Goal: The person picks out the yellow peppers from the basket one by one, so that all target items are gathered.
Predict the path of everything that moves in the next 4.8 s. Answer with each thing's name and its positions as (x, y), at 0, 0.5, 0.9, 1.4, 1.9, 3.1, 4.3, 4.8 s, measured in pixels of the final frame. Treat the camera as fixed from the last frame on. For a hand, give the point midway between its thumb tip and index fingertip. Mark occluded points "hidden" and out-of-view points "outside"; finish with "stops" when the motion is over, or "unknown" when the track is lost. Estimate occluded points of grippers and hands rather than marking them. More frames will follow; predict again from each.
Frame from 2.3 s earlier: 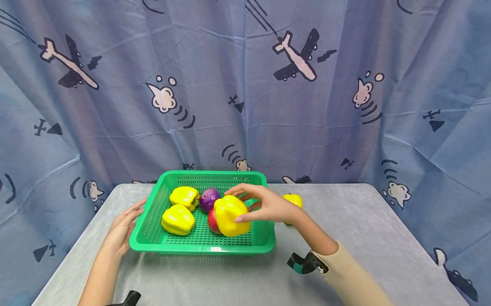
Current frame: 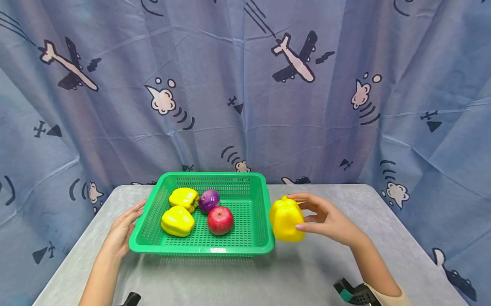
yellow bell pepper: (288, 220) (297, 219) (302, 218) (306, 217) (309, 213) (316, 211) (321, 213) (321, 214)
right hand: (299, 211) (310, 209) (315, 208) (318, 206) (322, 204) (328, 203) (335, 199) (335, 201)

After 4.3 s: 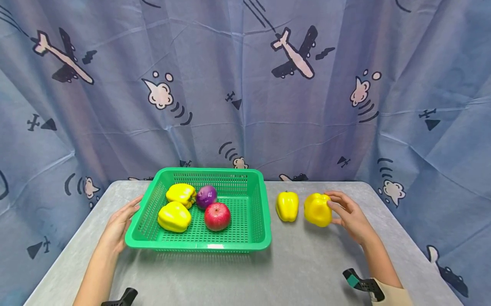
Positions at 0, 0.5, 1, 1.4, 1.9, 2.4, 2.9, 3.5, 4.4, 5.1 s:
right hand: (332, 196) (332, 198) (330, 201) (329, 205) (329, 206) (331, 209) stops

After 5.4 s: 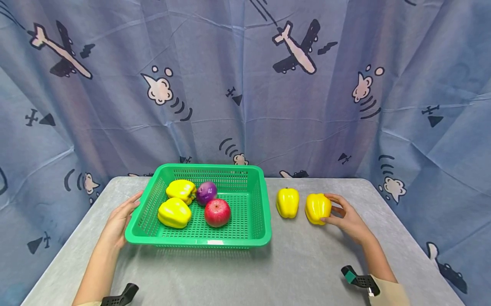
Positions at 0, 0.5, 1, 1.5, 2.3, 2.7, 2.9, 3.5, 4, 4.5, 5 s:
right hand: (330, 205) (330, 205) (330, 204) (331, 203) (335, 199) (335, 197) (335, 196) (330, 191) (323, 182) (314, 175) (304, 171)

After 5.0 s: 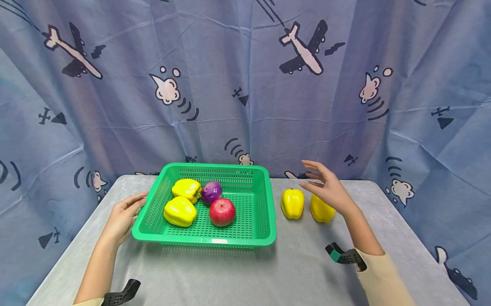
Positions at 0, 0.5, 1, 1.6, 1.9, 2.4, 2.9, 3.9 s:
right hand: (310, 172) (295, 165) (275, 159) (244, 167) (230, 173) (215, 180) (203, 184) (189, 201)

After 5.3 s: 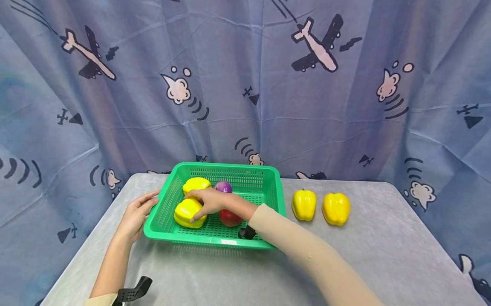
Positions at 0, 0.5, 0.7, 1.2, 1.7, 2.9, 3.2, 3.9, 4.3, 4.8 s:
yellow bell pepper: (190, 213) (191, 212) (192, 210) (193, 207) (195, 205) (198, 201) (200, 200) (209, 201) (214, 203) (222, 206)
right hand: (197, 209) (199, 208) (199, 206) (201, 203) (203, 200) (206, 196) (210, 195) (219, 196) (223, 197) (231, 201)

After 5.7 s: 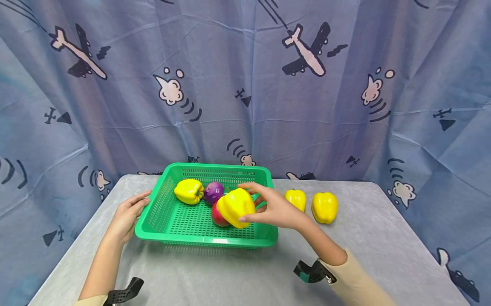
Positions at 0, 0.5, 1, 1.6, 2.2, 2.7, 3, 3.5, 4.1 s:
yellow bell pepper: (236, 207) (250, 208) (262, 207) (282, 206) (294, 212) (302, 218) (303, 221) (304, 225) (304, 228)
right hand: (247, 201) (260, 201) (275, 200) (295, 199) (307, 205) (314, 210) (315, 215) (316, 220) (316, 222)

